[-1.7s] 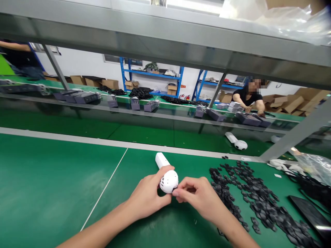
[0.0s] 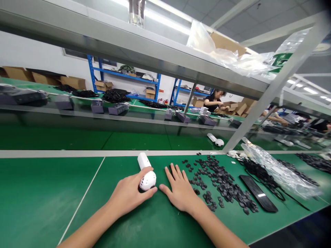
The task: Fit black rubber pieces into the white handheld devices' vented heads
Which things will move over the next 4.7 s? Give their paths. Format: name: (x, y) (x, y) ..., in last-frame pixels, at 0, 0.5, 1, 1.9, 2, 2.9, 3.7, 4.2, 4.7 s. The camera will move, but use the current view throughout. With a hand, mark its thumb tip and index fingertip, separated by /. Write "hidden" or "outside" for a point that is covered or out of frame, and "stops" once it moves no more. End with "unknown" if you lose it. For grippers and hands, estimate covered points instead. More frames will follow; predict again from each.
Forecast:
white handheld device with vented head: (147, 175) (140, 168) (144, 171) (146, 173) (146, 173) (149, 175) (147, 166) (148, 172) (153, 174)
bunch of black rubber pieces: (186, 189) (165, 187) stops
black rubber piece: hidden hidden (184, 162) (154, 176) (154, 181) hidden hidden hidden hidden
left hand: (153, 186)/(152, 170) (146, 172)/(145, 165) (152, 180)/(149, 168) (154, 186)/(153, 171) (154, 187)/(154, 172) (151, 191)/(158, 176) (153, 179)/(153, 171) (153, 189)/(154, 177) (152, 191)/(155, 181)
right hand: (161, 186)/(166, 168) (185, 160)/(183, 159) (184, 160)/(183, 163) (154, 179)/(157, 181) (153, 182)/(157, 185) (151, 186)/(147, 177) (165, 200)/(173, 207) (156, 183)/(157, 192) (153, 185)/(157, 195)

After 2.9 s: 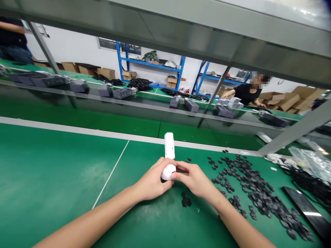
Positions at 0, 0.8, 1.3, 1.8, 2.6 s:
white handheld device with vented head: (169, 164) (168, 154) (169, 161) (174, 164) (160, 129)
left hand: (171, 180)/(179, 167) (173, 170)/(174, 161) (173, 179)/(175, 167) (172, 180)/(175, 172) (169, 136)/(162, 134)
right hand: (171, 176)/(167, 165) (184, 193)/(193, 202) (177, 174)/(177, 184) (173, 175)/(176, 186) (211, 159)/(205, 160)

